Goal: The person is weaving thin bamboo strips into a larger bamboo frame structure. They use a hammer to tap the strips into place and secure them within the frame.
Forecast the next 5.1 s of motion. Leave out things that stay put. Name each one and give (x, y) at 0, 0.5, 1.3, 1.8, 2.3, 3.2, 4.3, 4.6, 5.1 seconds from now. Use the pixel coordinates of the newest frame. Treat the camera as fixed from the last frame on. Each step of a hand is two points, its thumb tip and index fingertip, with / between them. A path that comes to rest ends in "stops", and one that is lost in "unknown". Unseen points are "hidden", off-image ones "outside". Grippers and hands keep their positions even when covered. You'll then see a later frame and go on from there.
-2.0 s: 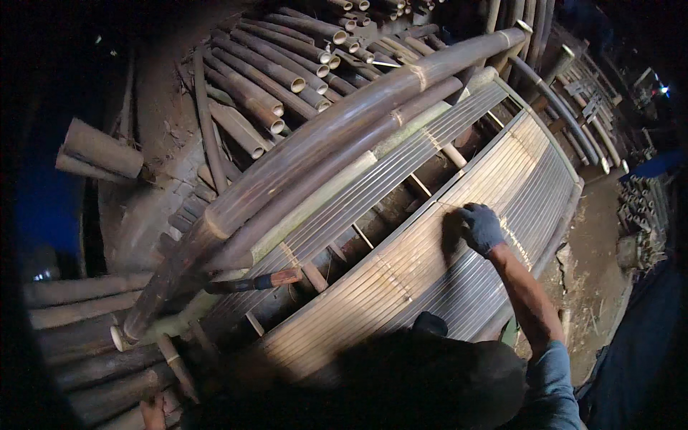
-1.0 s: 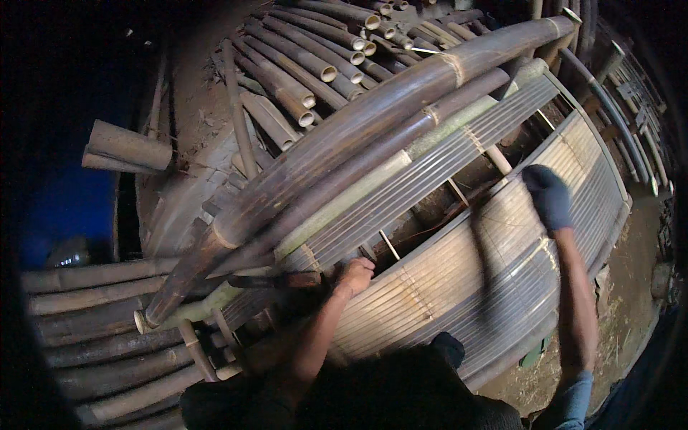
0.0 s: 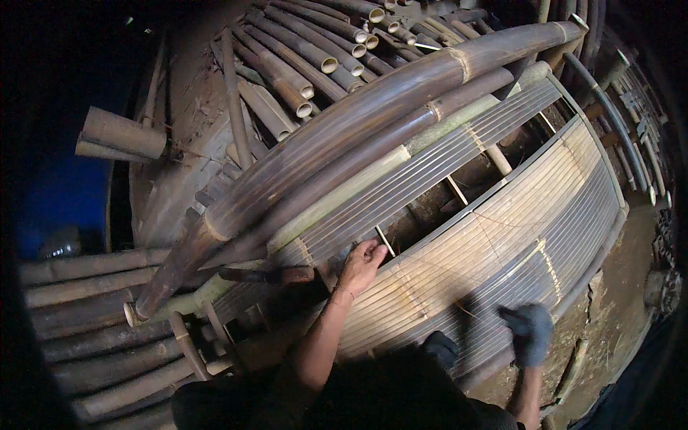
thin brown binding cord: (446, 275) (440, 272) (411, 283) (419, 285) (418, 284) hidden hidden hidden hidden
thin brown binding cord: (505, 224) (505, 224) (505, 224) (505, 224) (510, 225) (518, 227) (458, 209) (467, 220) (503, 218)
left hand: (387, 251)/(384, 253) (394, 264)/(391, 265) (394, 268)/(389, 260) (397, 263)/(396, 261) (395, 266)/(392, 263) (483, 220)/(483, 219) (451, 212)/(451, 208) (445, 207)/(443, 213) (457, 197)/(455, 202)
right hand: (516, 318)/(512, 319) (491, 307)/(498, 291) (429, 293)/(421, 287) (435, 288)/(445, 290) (427, 301)/(428, 298) (549, 300)/(561, 287) (462, 198)/(459, 199) (567, 171)/(559, 161) (543, 246)/(542, 242)

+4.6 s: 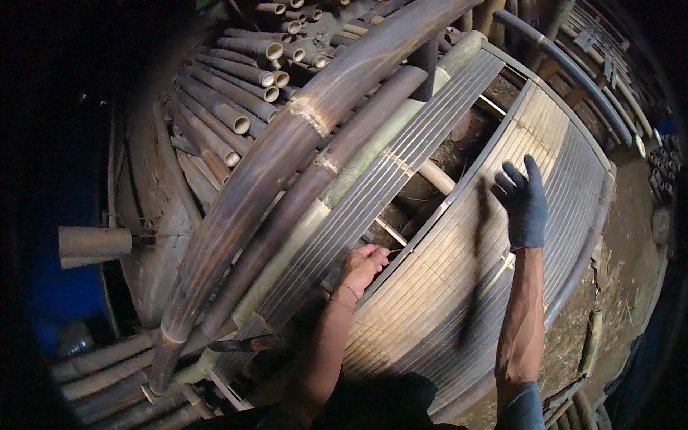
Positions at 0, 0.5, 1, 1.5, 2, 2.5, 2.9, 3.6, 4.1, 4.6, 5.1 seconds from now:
thin brown binding cord: (414, 256) (452, 251) (457, 259) (417, 258) (424, 245) (407, 252) (442, 262) (437, 269) (435, 263) (452, 261) hidden
left hand: (386, 249)/(387, 253) (395, 236)/(396, 239) (401, 257)/(397, 258) (407, 255)/(404, 251) (417, 258)/(415, 255) (413, 252)/(416, 254) (408, 254)/(410, 249) (406, 255)/(404, 255) (405, 260)/(406, 253) (402, 81)/(383, 60) (375, 93)/(329, 75)
right hand: (521, 172)/(511, 157) (507, 268)/(505, 263) (548, 277)/(555, 266) (434, 273)/(437, 264) (473, 250)/(476, 247) (476, 170)/(470, 190) (505, 282)/(510, 280) (457, 283)/(463, 284) (468, 275)/(461, 274) (497, 251)/(484, 261) (639, 303)/(634, 305)

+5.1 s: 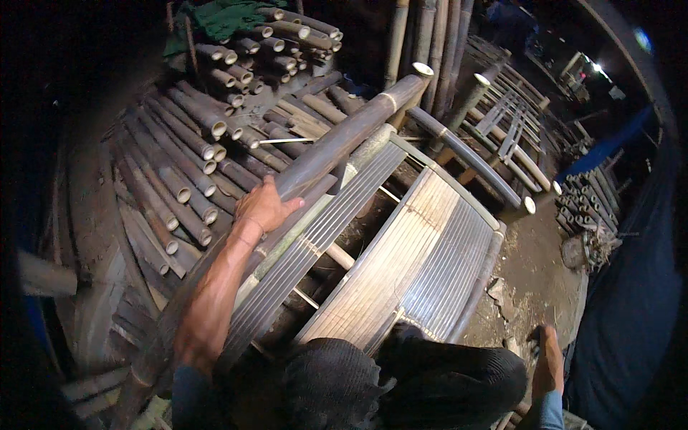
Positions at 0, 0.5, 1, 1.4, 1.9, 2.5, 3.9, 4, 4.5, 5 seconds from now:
thin brown binding cord: (421, 217) (417, 212) (443, 178) (385, 217) (448, 167) (439, 207) (434, 200) (440, 207) (416, 192) (403, 204)
left hand: (298, 203)/(266, 180) (313, 207)/(307, 173) (403, 207)/(402, 203) (374, 225)/(376, 222) (418, 218)/(405, 195) (460, 219)/(456, 221) (402, 200)/(397, 204) (398, 208)/(389, 211) (391, 222)/(385, 231) (401, 227)/(381, 226)
right hand: (536, 325)/(531, 327) (419, 220)/(423, 219) (472, 162)/(466, 162) (389, 203)/(389, 205) (502, 140)/(502, 136) (475, 226)/(469, 203) (469, 208)/(466, 203) (486, 214)/(485, 207) (435, 193)/(434, 183) (400, 192)/(408, 198)

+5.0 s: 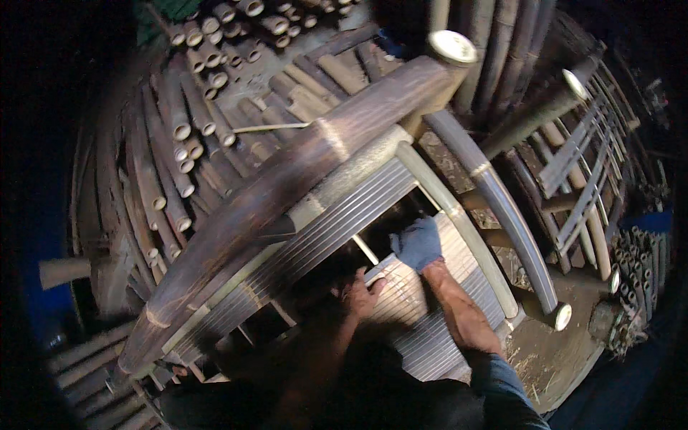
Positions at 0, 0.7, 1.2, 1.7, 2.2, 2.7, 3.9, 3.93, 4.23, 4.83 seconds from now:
thin brown binding cord: (389, 258) (388, 275) (381, 271) (387, 298) (404, 291) hidden (445, 333) (453, 335) (397, 225) (369, 247)
long dark bamboo slat: (258, 310) (258, 310) (258, 310) (258, 310) (246, 319) (222, 350) (270, 341) stops
left hand: (383, 280)/(362, 269) (388, 282)/(373, 266) (388, 281)/(374, 266) (387, 280)/(374, 265) (323, 284)/(313, 276) (286, 305)/(283, 298) (402, 298)/(398, 258) (420, 297)/(417, 258) (350, 254)/(352, 252) (361, 260)/(362, 260)
right hand: (395, 235)/(407, 243) (400, 271)/(407, 264) (428, 243)/(421, 251) (398, 320)/(400, 321) (435, 290)/(438, 288) (396, 205)/(401, 196) (565, 320)/(556, 304) (567, 324)/(563, 307) (493, 179)/(492, 170) (382, 245)/(377, 225)

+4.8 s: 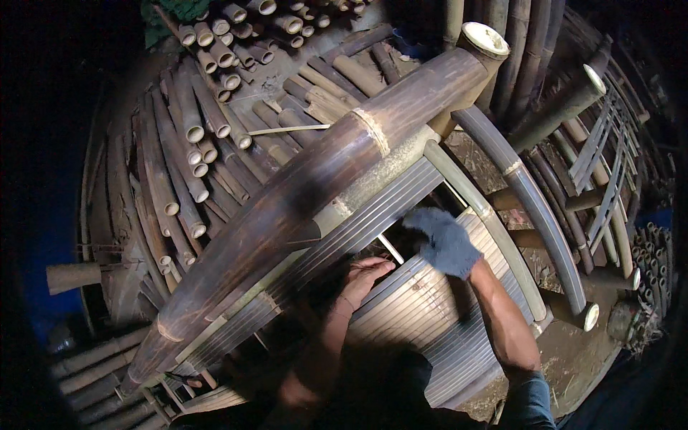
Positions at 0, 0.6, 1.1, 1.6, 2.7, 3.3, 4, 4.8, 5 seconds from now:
thin brown binding cord: hidden hidden hidden hidden hidden hidden (300, 368) (314, 366) (313, 371)
thin brown binding cord: (403, 249) (463, 286) (416, 264) (418, 266) (448, 268) (424, 299) stops
long dark bamboo slat: (294, 351) (294, 351) (294, 351) (294, 351) (294, 351) (258, 366) (264, 361) (247, 378) (259, 369)
left hand: (391, 264)/(390, 263) (395, 258)/(389, 267) (399, 268)/(394, 270) (401, 266)/(398, 263) (349, 307)/(349, 293) (296, 367)/(301, 363) (301, 357)/(301, 353) (261, 377)/(259, 366) (265, 373)/(263, 360)
right hand: (414, 247)/(408, 226) (602, 341)/(600, 331) (423, 269)/(430, 255) (439, 262)/(432, 263) (481, 276)/(474, 276) (422, 339)/(434, 314) (299, 381)/(300, 368) (352, 389)/(359, 385) (344, 396)/(355, 393)

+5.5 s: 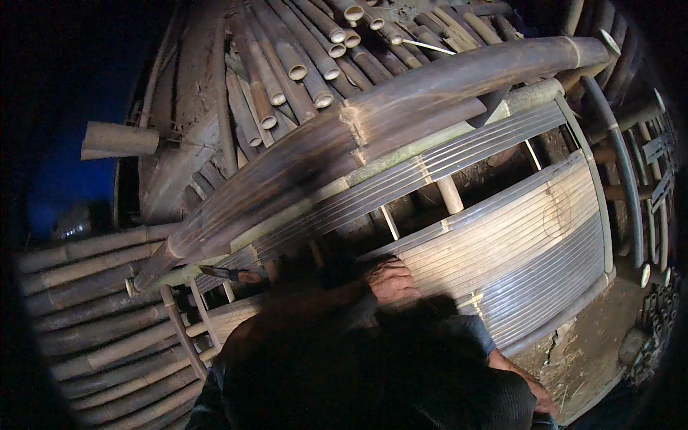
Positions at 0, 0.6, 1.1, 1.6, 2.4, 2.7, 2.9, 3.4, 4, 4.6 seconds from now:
thin brown binding cord: (430, 282) (438, 276) (405, 264) (424, 258) (447, 317) (451, 280) (448, 243) (414, 235) (400, 245) (399, 225)
left hand: (414, 297)/(404, 287) (425, 277)/(416, 273) (394, 296)/(390, 290) (413, 291)/(405, 290) (421, 301)/(422, 292) (422, 276)/(416, 271) (390, 240)/(388, 244) (382, 230)/(382, 236) (394, 240)/(394, 233) (382, 246)/(382, 245)
right hand: (438, 334)/(440, 331) (469, 293)/(468, 294) (398, 236)/(407, 243) (476, 198)/(463, 193) (454, 332)/(457, 338) (493, 280)/(489, 279) (548, 212)/(535, 214) (442, 230)/(439, 222) (402, 236)/(405, 236) (422, 205)/(421, 197)

